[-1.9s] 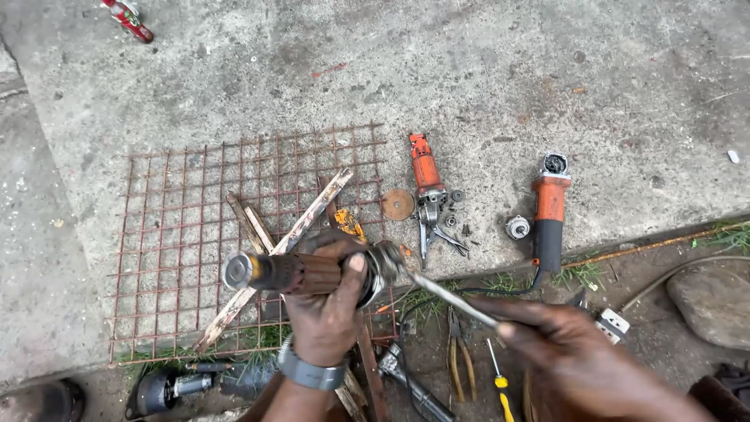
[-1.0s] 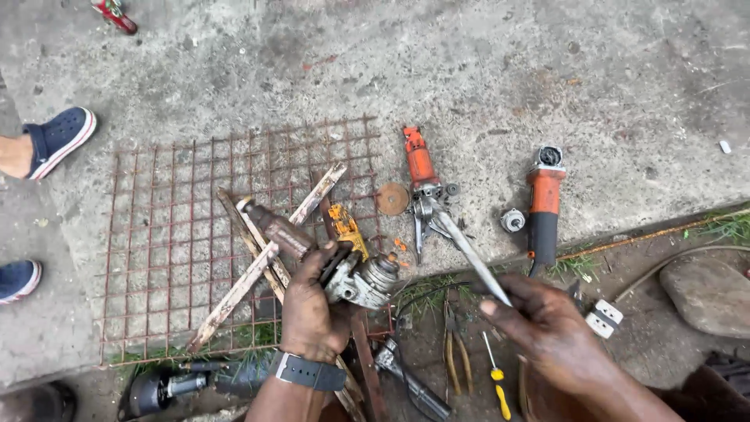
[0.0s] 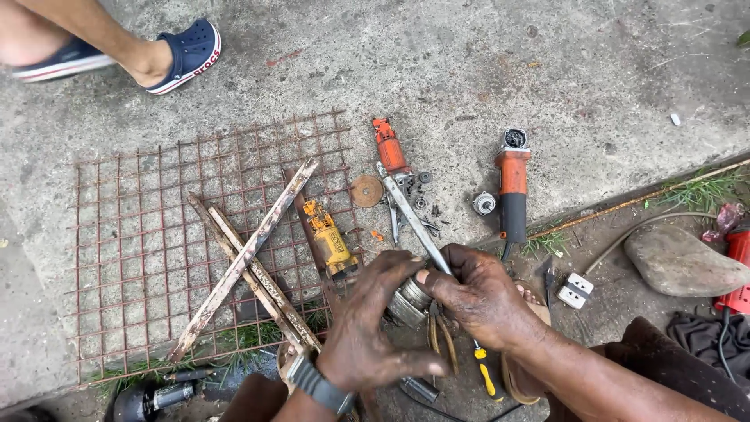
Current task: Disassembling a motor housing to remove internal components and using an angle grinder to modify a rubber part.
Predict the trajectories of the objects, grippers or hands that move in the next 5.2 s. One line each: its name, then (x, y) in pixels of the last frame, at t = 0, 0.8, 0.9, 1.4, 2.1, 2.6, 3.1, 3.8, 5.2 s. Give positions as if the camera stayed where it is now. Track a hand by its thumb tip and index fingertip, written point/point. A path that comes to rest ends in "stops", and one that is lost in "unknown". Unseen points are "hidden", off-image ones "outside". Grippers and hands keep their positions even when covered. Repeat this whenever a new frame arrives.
grinder gear head with copper armature: (404, 302) (328, 289) (336, 295) (340, 291) (342, 280) (361, 313) (375, 318) (375, 309) (348, 281)
long steel rod tool: (416, 223) (421, 304) (430, 304) (434, 304) (418, 307) (432, 280) (415, 289) (410, 287) (425, 294)
left hand: (444, 373)/(418, 262) (360, 292)/(332, 251) (366, 304)/(350, 254) (374, 300)/(363, 259) (373, 283)/(348, 246) (320, 267)/(332, 238) (329, 263)/(348, 247) (331, 244)/(351, 238) (379, 280)/(360, 244)
right hand: (423, 277)/(421, 280) (469, 338)/(440, 308) (484, 333)/(452, 307) (485, 331)/(455, 305) (456, 344)/(435, 310) (479, 313)/(455, 288) (459, 320)/(437, 294) (444, 324)/(427, 297) (470, 325)/(450, 300)

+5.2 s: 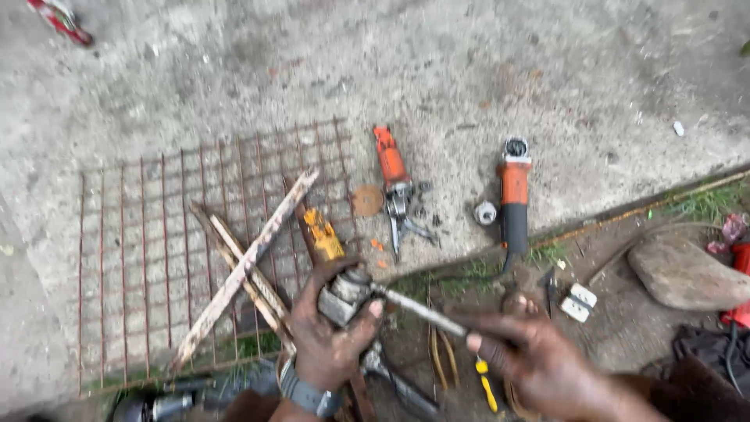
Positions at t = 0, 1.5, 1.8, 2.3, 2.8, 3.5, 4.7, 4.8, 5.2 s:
grinder gear head with copper armature: (346, 300) (420, 337) (421, 324) (368, 282) (304, 263) (307, 260) (366, 286) (365, 289) (342, 289)
long steel rod tool: (424, 312) (420, 275) (423, 264) (434, 251) (430, 296) (436, 297) (412, 249) (408, 248) (403, 248)
left hand: (377, 300)/(358, 262) (451, 354)/(406, 279) (348, 308)/(321, 250) (374, 297)/(369, 265) (311, 278)/(306, 243) (328, 284)/(308, 256) (390, 324)/(365, 284) (384, 325)/(356, 252) (336, 305)/(344, 273)
right hand: (470, 345)/(450, 318) (436, 321)/(461, 321) (448, 324)/(472, 317) (473, 295)/(459, 274) (479, 325)/(457, 304) (490, 323)/(465, 302) (422, 301)/(427, 303) (425, 306)/(428, 311) (430, 299)/(421, 286)

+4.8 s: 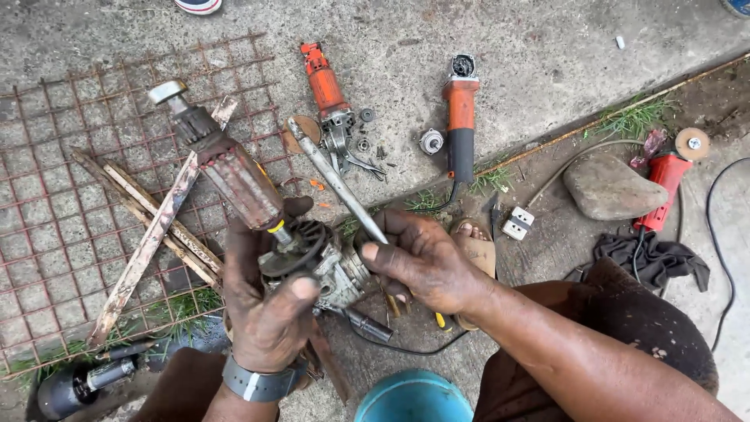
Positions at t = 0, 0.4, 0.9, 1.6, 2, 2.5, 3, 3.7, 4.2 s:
grinder gear head with copper armature: (288, 240) (254, 244) (170, 229) (185, 220) (262, 225) (259, 232) (304, 249) (266, 242) (238, 236)
long steel rod tool: (340, 185) (334, 186) (338, 262) (343, 257) (334, 230) (343, 207) (364, 204) (382, 196) (365, 255)
left hand: (309, 283)/(271, 195) (247, 265)/(257, 224) (170, 248)/(171, 209) (180, 228)/(180, 193) (250, 229)/(267, 220) (234, 233)/(259, 216) (332, 248)/(318, 232) (289, 234)/(274, 216) (265, 217)/(231, 202)
right hand: (363, 251)/(368, 256) (369, 243)/(359, 228) (391, 295)/(361, 264) (389, 285)/(363, 271) (348, 270)/(343, 249) (357, 265)/(350, 256) (376, 256)/(369, 242) (415, 246)/(396, 236) (410, 294)/(382, 260)

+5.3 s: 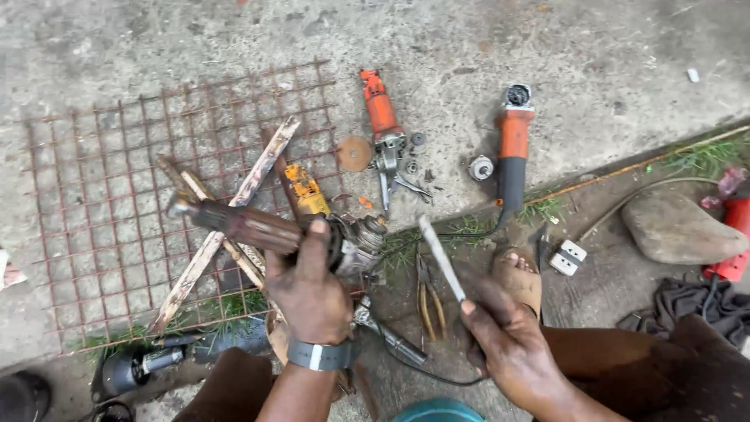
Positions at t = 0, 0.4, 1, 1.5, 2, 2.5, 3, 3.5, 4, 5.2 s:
grinder gear head with copper armature: (305, 239) (284, 239) (292, 223) (289, 234) (344, 257) (405, 303) (406, 283) (361, 278) (364, 294) (362, 292)
long steel rod tool: (444, 263) (413, 284) (408, 266) (392, 265) (418, 232) (426, 244) (442, 214) (415, 276) (412, 281) (398, 280)
left hand: (318, 229)/(299, 217) (294, 225)/(289, 225) (308, 223)/(310, 210) (291, 219)/(282, 217) (344, 232)/(350, 237) (386, 251)/(418, 270) (441, 304)/(420, 257) (320, 239)/(329, 222) (349, 241)/(347, 239) (331, 247)/(341, 230)
right hand: (465, 307)/(451, 266) (451, 329)/(427, 294) (443, 311)/(422, 277) (418, 314)/(414, 290) (416, 296)/(398, 253) (427, 315)/(423, 288) (432, 261)/(421, 262) (458, 312)/(427, 279) (458, 312)/(426, 285) (433, 316)/(410, 287)

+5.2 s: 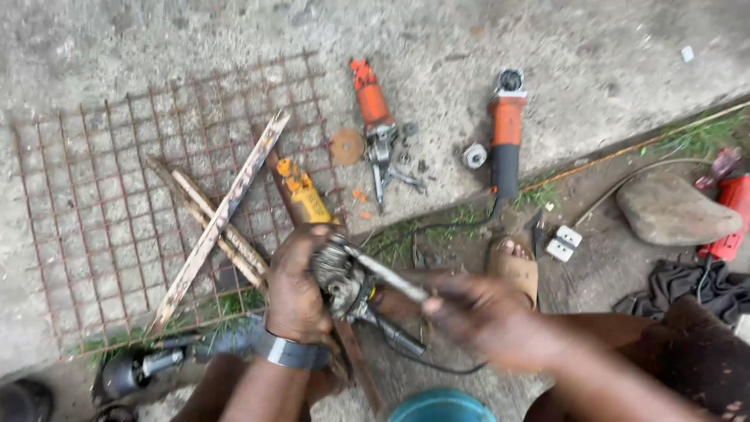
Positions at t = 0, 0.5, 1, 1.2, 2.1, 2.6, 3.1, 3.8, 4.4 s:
grinder gear head with copper armature: (354, 291) (348, 285) (346, 279) (340, 279) (336, 265) (365, 281) (373, 290) (289, 238) (251, 228)
long steel rod tool: (389, 277) (403, 285) (406, 287) (395, 288) (378, 278) (410, 222) (389, 226) (401, 218) (382, 267)
left hand: (321, 247)/(330, 230) (301, 246)/(309, 227) (341, 243)/(354, 235) (333, 236)/(346, 228) (317, 223)/(320, 221) (338, 245)/(347, 217) (359, 307)/(340, 223) (296, 249)/(289, 216) (260, 240)/(246, 204)
right hand: (425, 312)/(401, 283) (442, 320)/(412, 287) (447, 317)/(412, 290) (428, 328)/(406, 290) (401, 315)/(385, 275) (409, 263)/(409, 274) (385, 281)/(396, 277) (435, 260)/(418, 234) (426, 291)/(394, 265)

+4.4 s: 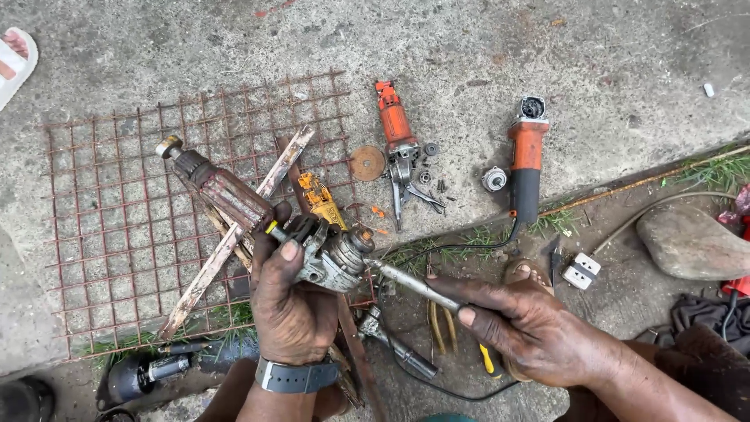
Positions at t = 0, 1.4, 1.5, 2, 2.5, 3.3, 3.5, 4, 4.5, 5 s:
grinder gear head with copper armature: (287, 238) (338, 250) (336, 254) (361, 266) (358, 261) (276, 228) (273, 226) (348, 220) (271, 225) (270, 226)
long steel rod tool: (417, 286) (445, 260) (446, 233) (421, 241) (425, 244) (400, 305) (405, 297) (403, 226) (387, 294) (378, 294)
left hand: (297, 251)/(281, 213) (346, 250)/(342, 253) (333, 251)/(339, 249) (378, 277)/(365, 260) (330, 281)/(363, 242) (284, 268)/(225, 207) (288, 258)/(228, 200) (344, 233)/(342, 222) (250, 221)/(268, 204) (244, 229)/(271, 213)
right hand: (463, 314)/(430, 285) (442, 292)/(434, 273) (444, 278)/(435, 267) (423, 299)/(427, 297) (424, 296)/(413, 270) (444, 344)/(403, 299) (450, 334)/(410, 293) (411, 269)/(403, 223) (419, 337)/(390, 295) (396, 331)/(369, 290)

